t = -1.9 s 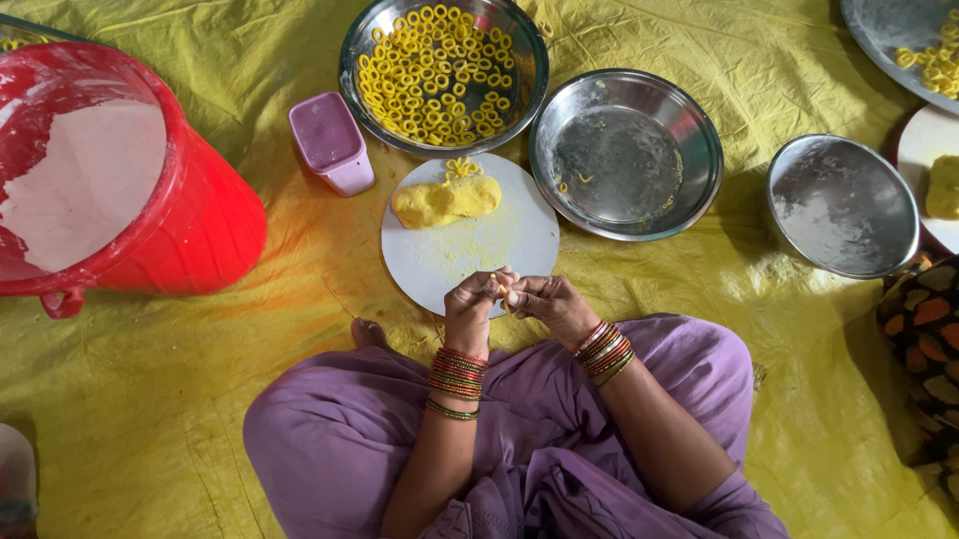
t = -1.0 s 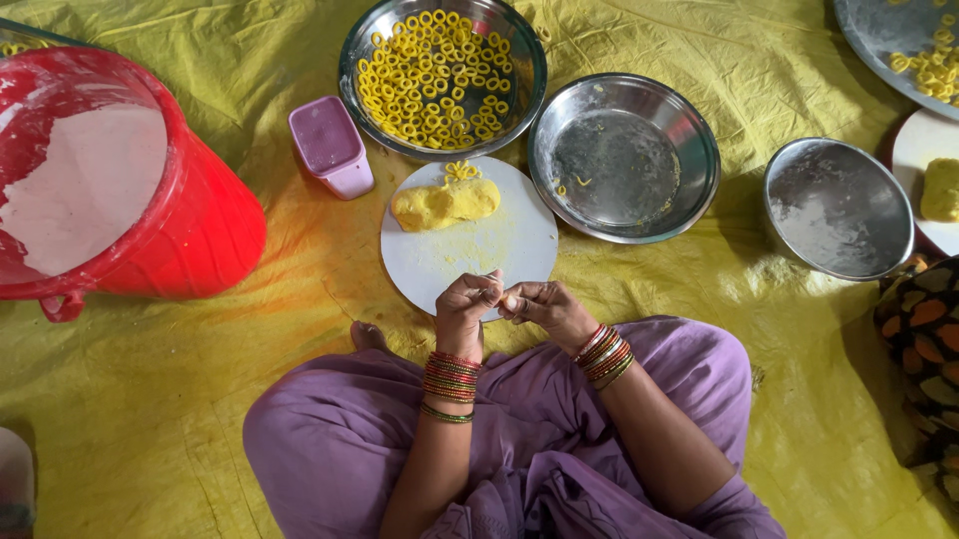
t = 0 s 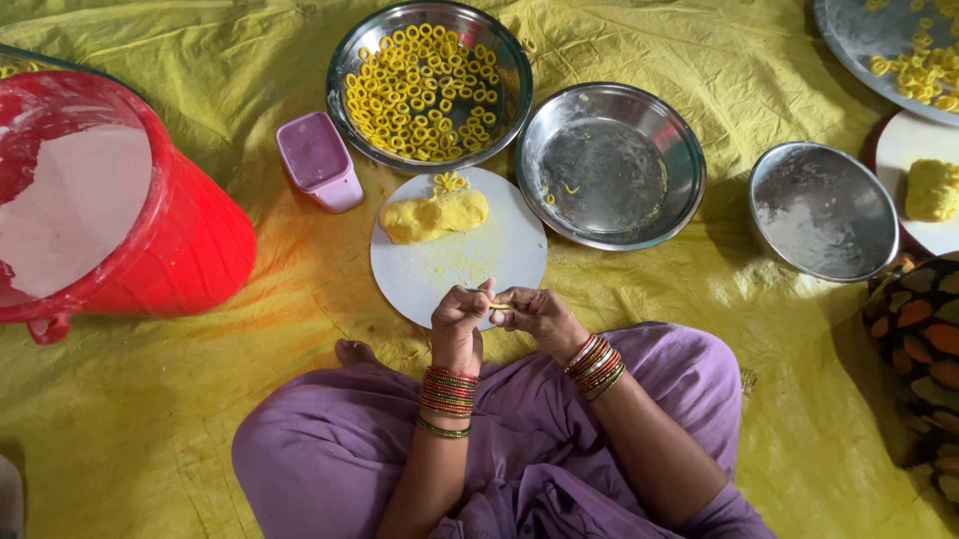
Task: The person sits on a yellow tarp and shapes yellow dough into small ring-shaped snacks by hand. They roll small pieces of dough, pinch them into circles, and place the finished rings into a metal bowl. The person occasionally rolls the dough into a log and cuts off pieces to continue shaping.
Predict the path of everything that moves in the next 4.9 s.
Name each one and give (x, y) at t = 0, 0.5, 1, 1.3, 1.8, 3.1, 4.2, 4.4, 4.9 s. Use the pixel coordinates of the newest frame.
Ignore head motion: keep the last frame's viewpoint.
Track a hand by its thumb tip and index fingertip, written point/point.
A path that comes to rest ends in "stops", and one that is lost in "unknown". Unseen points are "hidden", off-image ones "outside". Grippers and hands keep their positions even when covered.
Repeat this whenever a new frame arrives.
small yellow dough strand: (499, 307) (490, 305) (489, 306) (497, 304) (488, 304) hidden hidden hidden (478, 305)
left hand: (483, 296)/(482, 299) (477, 290)/(485, 297) (479, 289)/(485, 296) (486, 291)/(489, 294) (475, 292)/(486, 290) (387, 327)/(408, 323) (385, 339)/(430, 270) (410, 319)/(443, 289) (432, 291)/(464, 267)
right hand: (496, 318)/(487, 309) (498, 317)/(490, 311) (497, 316)/(488, 312) (496, 316)/(489, 314) (498, 311)/(489, 309) (397, 322)/(430, 246) (388, 347)/(415, 264) (417, 307)/(437, 238) (501, 289)/(506, 290)

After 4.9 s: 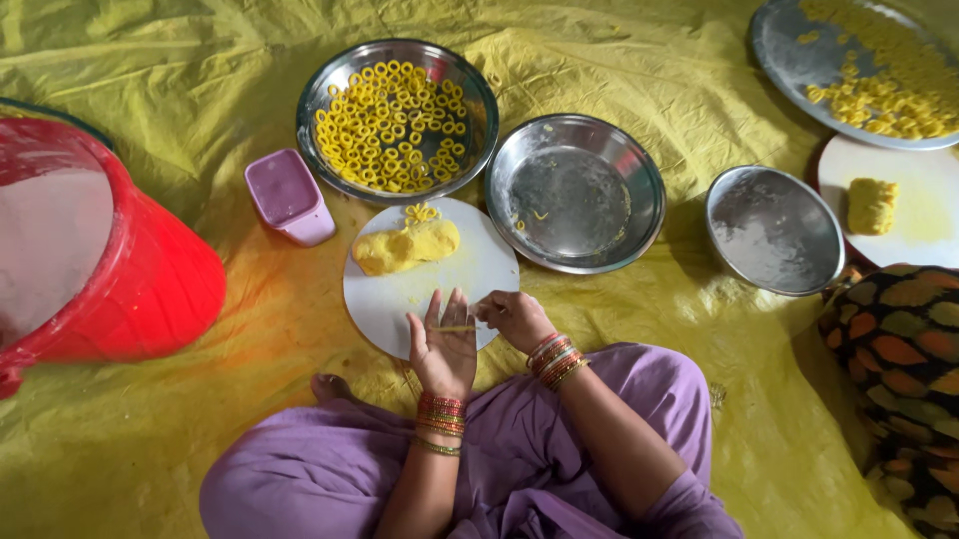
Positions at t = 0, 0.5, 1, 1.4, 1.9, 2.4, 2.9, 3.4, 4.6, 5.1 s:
small yellow dough strand: (454, 328) (454, 315) (450, 310) (446, 306) (446, 309) (449, 310) (450, 316) (451, 322) (465, 311) (470, 304)
left hand: (407, 316)/(439, 291) (421, 310)/(397, 303) (420, 353)/(401, 320) (417, 360)/(400, 324) (419, 357)/(401, 330) (421, 344)/(416, 343) (421, 350)/(418, 345) (404, 347)/(401, 346) stops
right hand: (476, 311)/(482, 312) (488, 294)/(489, 287) (441, 355)/(454, 309) (426, 350)/(451, 303) (426, 347)/(452, 302) (433, 351)/(459, 305) (419, 337)/(455, 298) (430, 358)/(454, 316) (429, 361)/(450, 316) (427, 356)/(447, 311)

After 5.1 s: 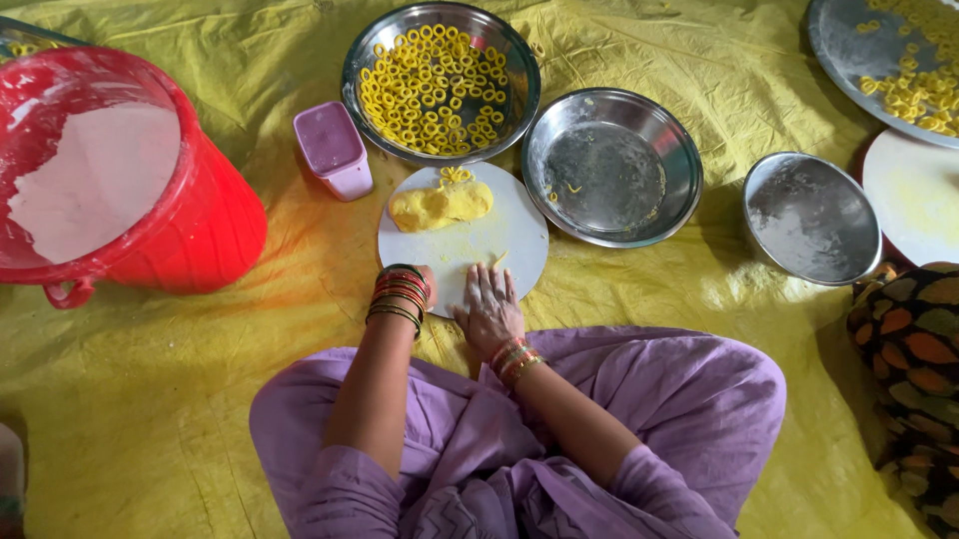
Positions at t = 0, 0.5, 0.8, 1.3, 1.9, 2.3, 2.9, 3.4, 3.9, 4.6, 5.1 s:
small yellow dough strand: (496, 260) (469, 268) (466, 289) (478, 256) (481, 267) (476, 237) (476, 241) (474, 257) (476, 261) (469, 266) (473, 255)
right hand: (452, 306)/(473, 267) (454, 287)/(482, 247) (451, 331)/(485, 277) (460, 307)/(492, 251) (463, 314)/(503, 257) (458, 274)/(499, 222) (459, 275)/(499, 226) (441, 314)/(478, 256) (434, 318)/(474, 261) (451, 313)/(475, 268) (442, 289)/(455, 252)

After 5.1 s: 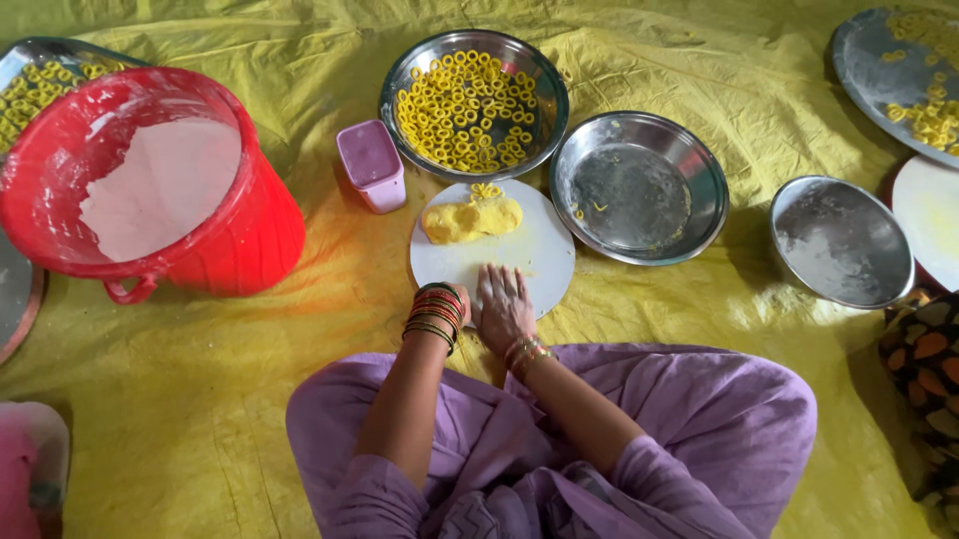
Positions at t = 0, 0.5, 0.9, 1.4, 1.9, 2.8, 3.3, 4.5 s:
small yellow dough strand: (502, 269) (515, 282) (520, 260) (502, 284) (499, 290) (516, 267) (518, 266) (527, 247)
left hand: (457, 313)/(454, 310) (464, 321)/(460, 305) (461, 314)/(458, 309) (464, 306)/(460, 300) (465, 310)/(462, 304) (466, 312)/(461, 313) (493, 269)/(511, 237) (515, 273)/(519, 268)
right hand: (471, 301)/(484, 265) (473, 310)/(489, 275) (472, 284)/(488, 248) (494, 319)/(518, 280) (482, 329)/(516, 283) (540, 276)/(548, 276) (526, 278)/(530, 270) (545, 241)/(538, 236)

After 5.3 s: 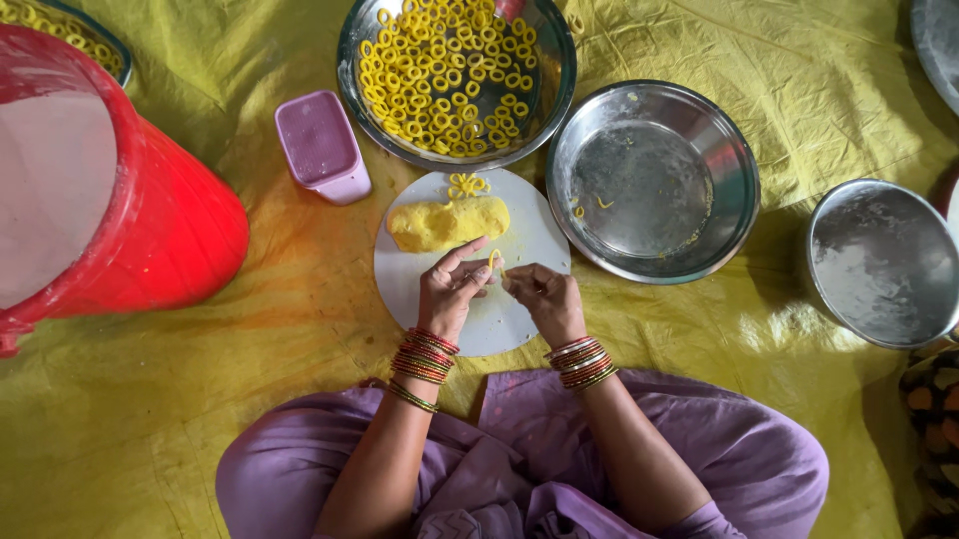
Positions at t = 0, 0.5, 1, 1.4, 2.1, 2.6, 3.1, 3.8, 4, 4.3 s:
small yellow dough strand: (496, 260) (499, 269) (504, 275) (500, 276) (480, 274) (488, 267) (478, 276) (495, 279) stops
short yellow dough piece: hidden hidden hidden hidden (530, 266) (514, 286) stops
left hand: (487, 269)/(484, 240) (496, 276)/(497, 244) (487, 280)/(506, 243) (477, 284)/(492, 249) (477, 290)/(478, 270) (491, 276)/(477, 246) (484, 276)/(471, 268) (487, 272)/(484, 242) stops
right hand: (507, 282)/(508, 276) (513, 286)/(506, 281) (513, 279)/(508, 283) (514, 283)/(510, 285) (525, 274)/(517, 278) (510, 297)/(511, 270) (510, 293)/(511, 273) (515, 276)/(504, 277) stops

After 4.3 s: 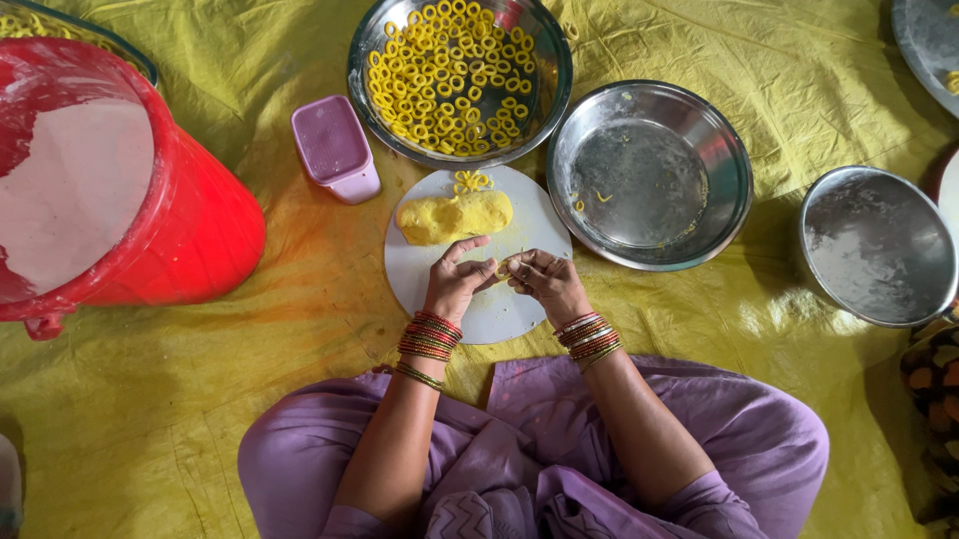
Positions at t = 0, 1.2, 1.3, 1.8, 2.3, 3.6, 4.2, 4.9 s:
large yellow dough lump: (454, 216) (454, 216) (454, 216) (454, 216) (454, 216) (461, 233) (491, 272) (481, 262)
small yellow dough strand: (502, 273) (482, 189) stops
left hand: (495, 265)/(487, 240) (475, 273)/(467, 266) (486, 293)/(482, 280) (491, 287)/(493, 284) (489, 276)/(492, 278) (508, 307)/(475, 257) (442, 319)/(438, 310) (383, 258)/(377, 246)
right hand: (516, 264)/(512, 266) (475, 244)/(478, 189) (478, 244)/(478, 194) (508, 299)/(505, 284) (508, 279)/(508, 268) (442, 210)/(458, 154) (437, 332)/(449, 271) (402, 270)/(417, 257)

